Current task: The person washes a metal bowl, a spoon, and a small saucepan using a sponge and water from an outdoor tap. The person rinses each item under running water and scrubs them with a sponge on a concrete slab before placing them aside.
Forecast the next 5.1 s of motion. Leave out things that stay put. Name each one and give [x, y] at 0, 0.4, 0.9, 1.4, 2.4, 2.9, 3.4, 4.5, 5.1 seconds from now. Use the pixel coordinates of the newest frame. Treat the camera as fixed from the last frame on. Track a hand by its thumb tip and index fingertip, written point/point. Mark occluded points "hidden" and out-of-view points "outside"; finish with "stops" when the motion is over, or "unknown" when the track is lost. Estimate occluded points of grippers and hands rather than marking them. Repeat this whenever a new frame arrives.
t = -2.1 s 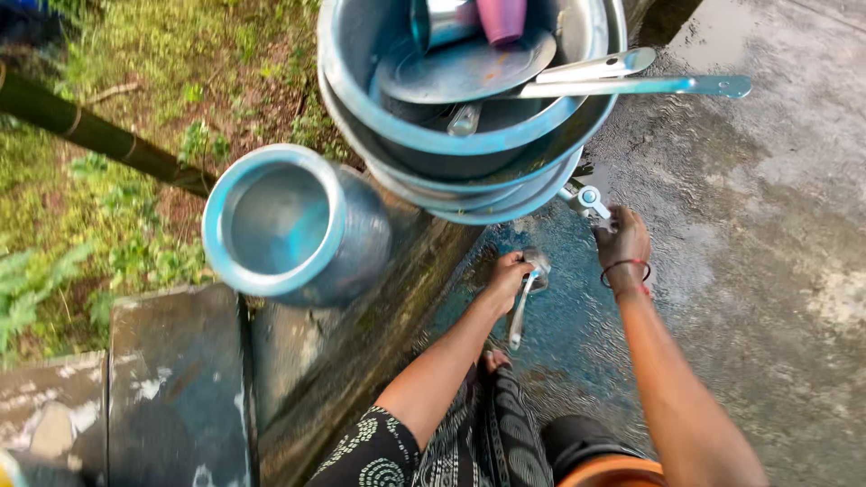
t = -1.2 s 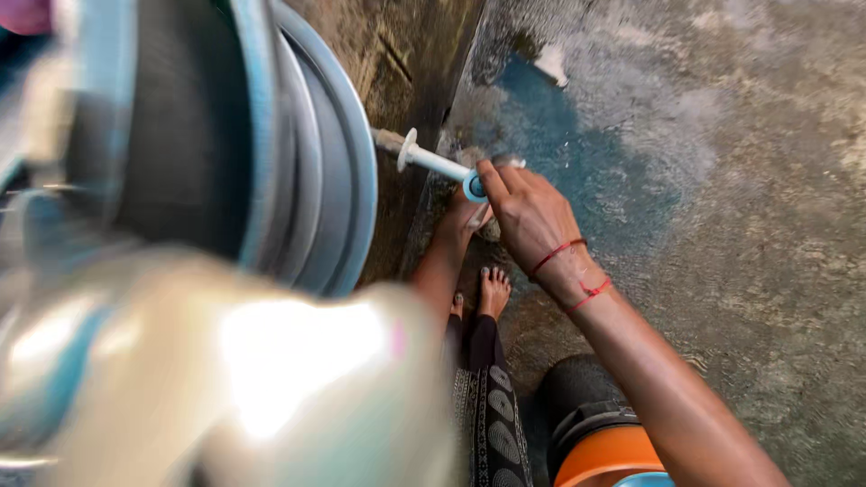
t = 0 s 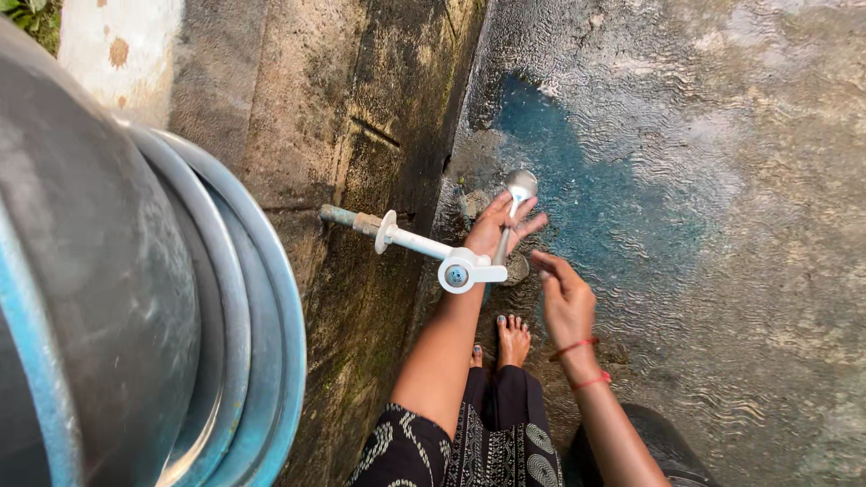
steel spoon: [511, 216] [473, 311] [467, 307] [493, 266] [489, 208] [496, 204] [519, 227] [524, 278] [472, 221]
left hand: [513, 222]/[517, 191] [469, 260]/[477, 252] [473, 259]/[481, 241] [487, 250]/[469, 225] [467, 218]/[480, 219] [496, 214]/[511, 211] [517, 228]/[527, 239] [508, 216]/[508, 224] [433, 266]/[438, 255]
right hand: [548, 276]/[536, 253] [476, 223]/[489, 201] [472, 212]/[484, 193] [491, 244]/[487, 243] [481, 218]/[482, 210] [493, 243]/[494, 230] [539, 257]/[536, 251] [518, 269]/[508, 262] [472, 223]/[466, 230]

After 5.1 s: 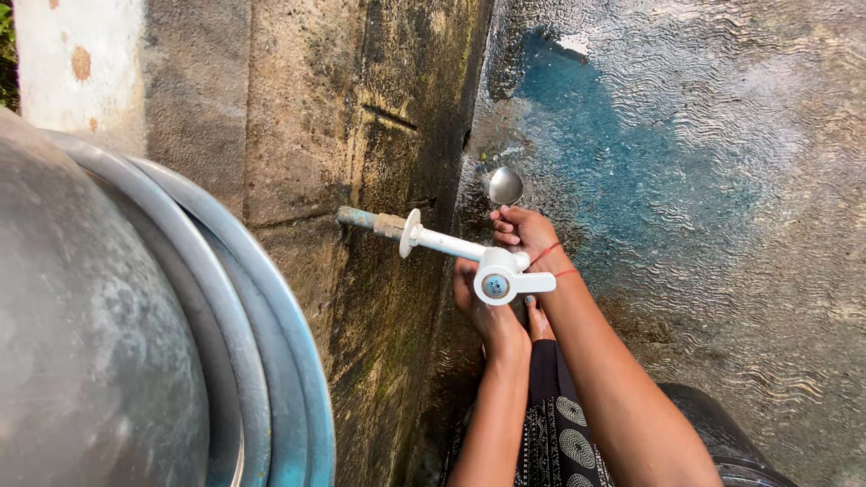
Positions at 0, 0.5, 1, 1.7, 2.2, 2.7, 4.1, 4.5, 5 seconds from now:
steel spoon: [505, 206] [505, 200] [566, 273] [638, 485] outside outside outside hidden hidden
left hand: [467, 265]/[470, 249] [523, 267]/[442, 272] [540, 284]/[445, 252] [592, 479]/[583, 428] outside outside outside outside outside
right hand: [505, 208]/[498, 216] [526, 263]/[481, 246] [563, 294]/[566, 257] [601, 473]/[600, 418] outside outside outside outside outside

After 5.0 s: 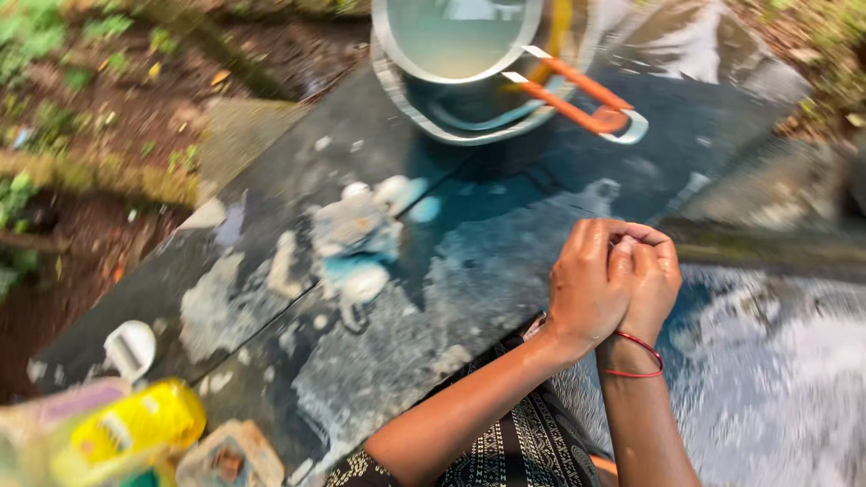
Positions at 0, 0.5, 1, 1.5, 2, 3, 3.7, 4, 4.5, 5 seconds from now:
steel saucepan with orange handle: [457, 30] [457, 30] [457, 30] [469, 19] [482, 32] [456, 1] [287, 252] [271, 259] [264, 224] [278, 222]
blue-grey scrub sponge: [353, 235] [349, 224] [505, 88] [654, 25] outside [656, 39] [322, 222] [307, 259] hidden hidden
left hand: [620, 247]/[628, 236] [333, 244]/[300, 240] [431, 137]/[421, 100] [503, 72]/[505, 71] [501, 55]/[502, 26] [335, 3]/[352, 5] [187, 192]/[220, 190] [217, 173]/[220, 197] [222, 212]/[197, 179] [224, 190]/[217, 167]
right hand: [631, 240]/[626, 233] [358, 220]/[367, 191] [524, 62]/[511, 32] outside outside [735, 9]/outside [304, 252]/[265, 224] [278, 310]/[251, 285] [228, 290]/[224, 269] [294, 269]/[284, 256]

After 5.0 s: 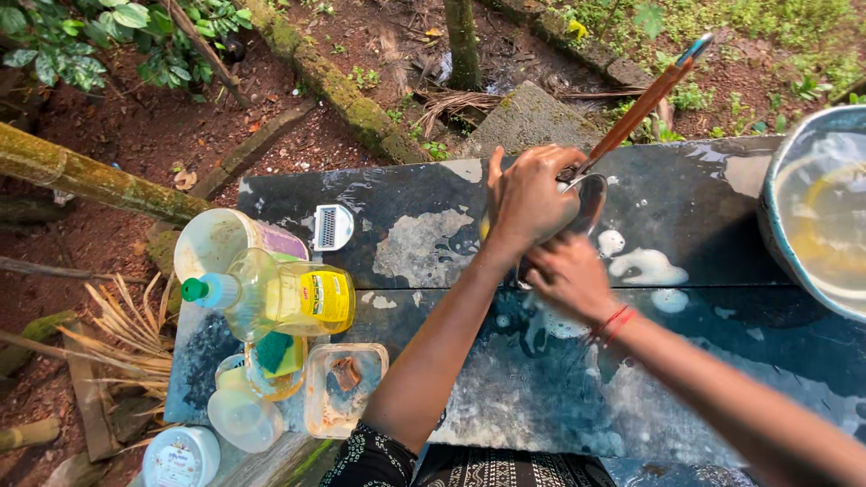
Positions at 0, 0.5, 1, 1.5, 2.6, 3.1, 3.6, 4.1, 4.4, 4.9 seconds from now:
steel saucepan with orange handle: [562, 227] [549, 221] [554, 223] [554, 227] [531, 249] [529, 244] [530, 249] [538, 238] [560, 255] [572, 219]
blue-grey scrub sponge: hidden hidden hidden hidden [503, 258] [521, 253] [522, 246] [523, 239] [539, 233] [534, 262]
left hand: [573, 184]/[581, 163] [562, 172]/[562, 144] [597, 171]/[580, 156] [585, 170]/[572, 157] [465, 204]/[478, 211] [459, 204]/[474, 214] [457, 206]/[476, 219] [466, 290]/[432, 253] [466, 330]/[461, 319] [507, 327]/[500, 325]
right hand: [532, 269]/[528, 252] [534, 255]/[541, 248] [535, 259]/[539, 249] [540, 254]/[544, 246] [514, 291]/[498, 255] [523, 276]/[522, 265] [488, 279]/[492, 269] [513, 268]/[501, 246] [543, 255]/[532, 242] [536, 273]/[536, 256]

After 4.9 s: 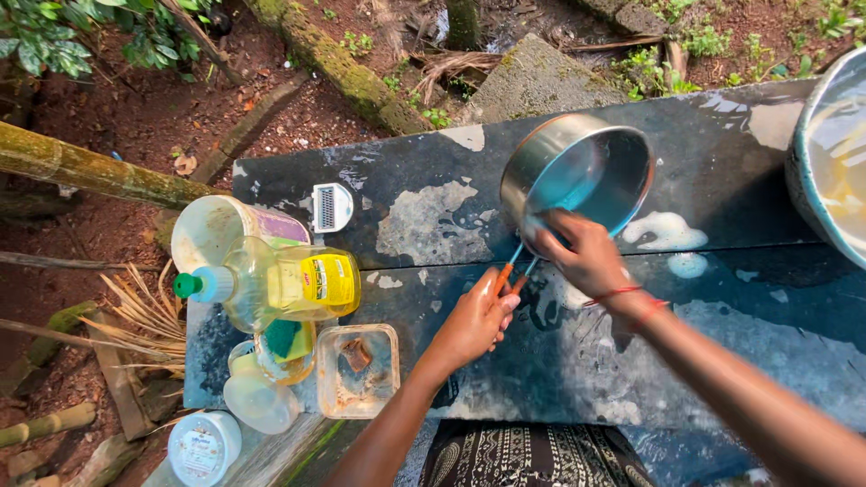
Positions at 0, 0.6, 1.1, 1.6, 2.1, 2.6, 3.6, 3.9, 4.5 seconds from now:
steel saucepan with orange handle: [579, 183] [576, 187] [573, 188] [561, 189] [558, 193] [563, 188] [493, 214] [495, 214] [491, 208]
blue-grey scrub sponge: [540, 230] [595, 190] [573, 229] [527, 231] [512, 215] [524, 229] [490, 267] hidden hidden
left hand: [514, 299]/[507, 298] [519, 297]/[513, 298] [517, 299]/[515, 300] [510, 304]/[515, 294] [507, 308]/[514, 294] [505, 296]/[500, 299] [507, 154]/[509, 142] stops
right hand: [542, 242]/[542, 224] [577, 235]/[575, 213] [561, 253]/[554, 236] [530, 225]/[537, 231] [519, 223]/[512, 218] [537, 257]/[536, 231] [483, 263]/[479, 255] [493, 244]/[498, 227] [481, 263]/[482, 250]

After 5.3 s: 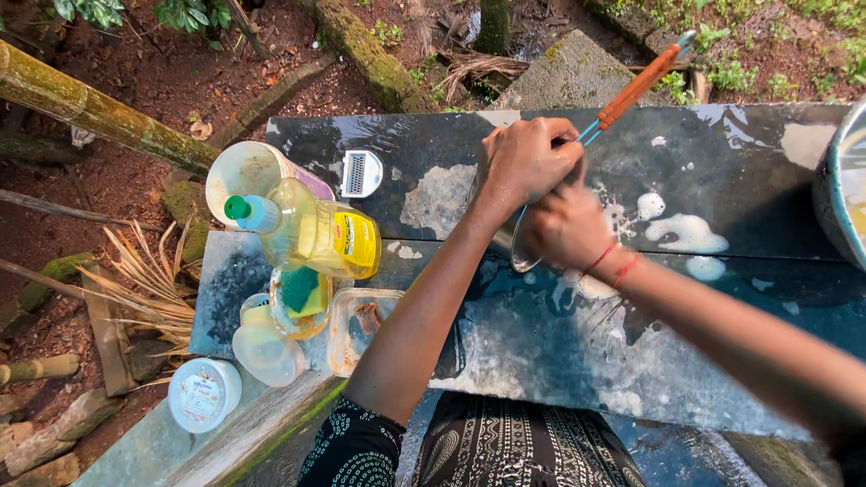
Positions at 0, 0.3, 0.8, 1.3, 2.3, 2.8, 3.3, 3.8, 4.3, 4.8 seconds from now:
steel saucepan with orange handle: [530, 206] [532, 207] [532, 229] [542, 223] [571, 226] [605, 221] [596, 196] [609, 201] [602, 207] [609, 208]
blue-grey scrub sponge: hidden hidden [491, 239] [532, 204] [574, 209] [589, 189] [571, 200] [602, 227] [578, 254] [585, 244]
left hand: [573, 147]/[571, 143] [550, 147]/[551, 134] [489, 187]/[494, 168] [501, 180]/[503, 170] [485, 190]/[474, 149] [530, 286]/[529, 285] [546, 281]/[535, 286] [551, 296]/[543, 295] [544, 297]/[542, 291] [541, 298]/[537, 296]
right hand: [525, 238]/[534, 230] [509, 252]/[512, 235] [498, 270]/[491, 252] [522, 243]/[523, 237] [565, 239]/[563, 222] [574, 224]/[562, 200] [570, 237]/[554, 230] [584, 239]/[588, 232] [566, 269]/[566, 256] [572, 273]/[570, 264]

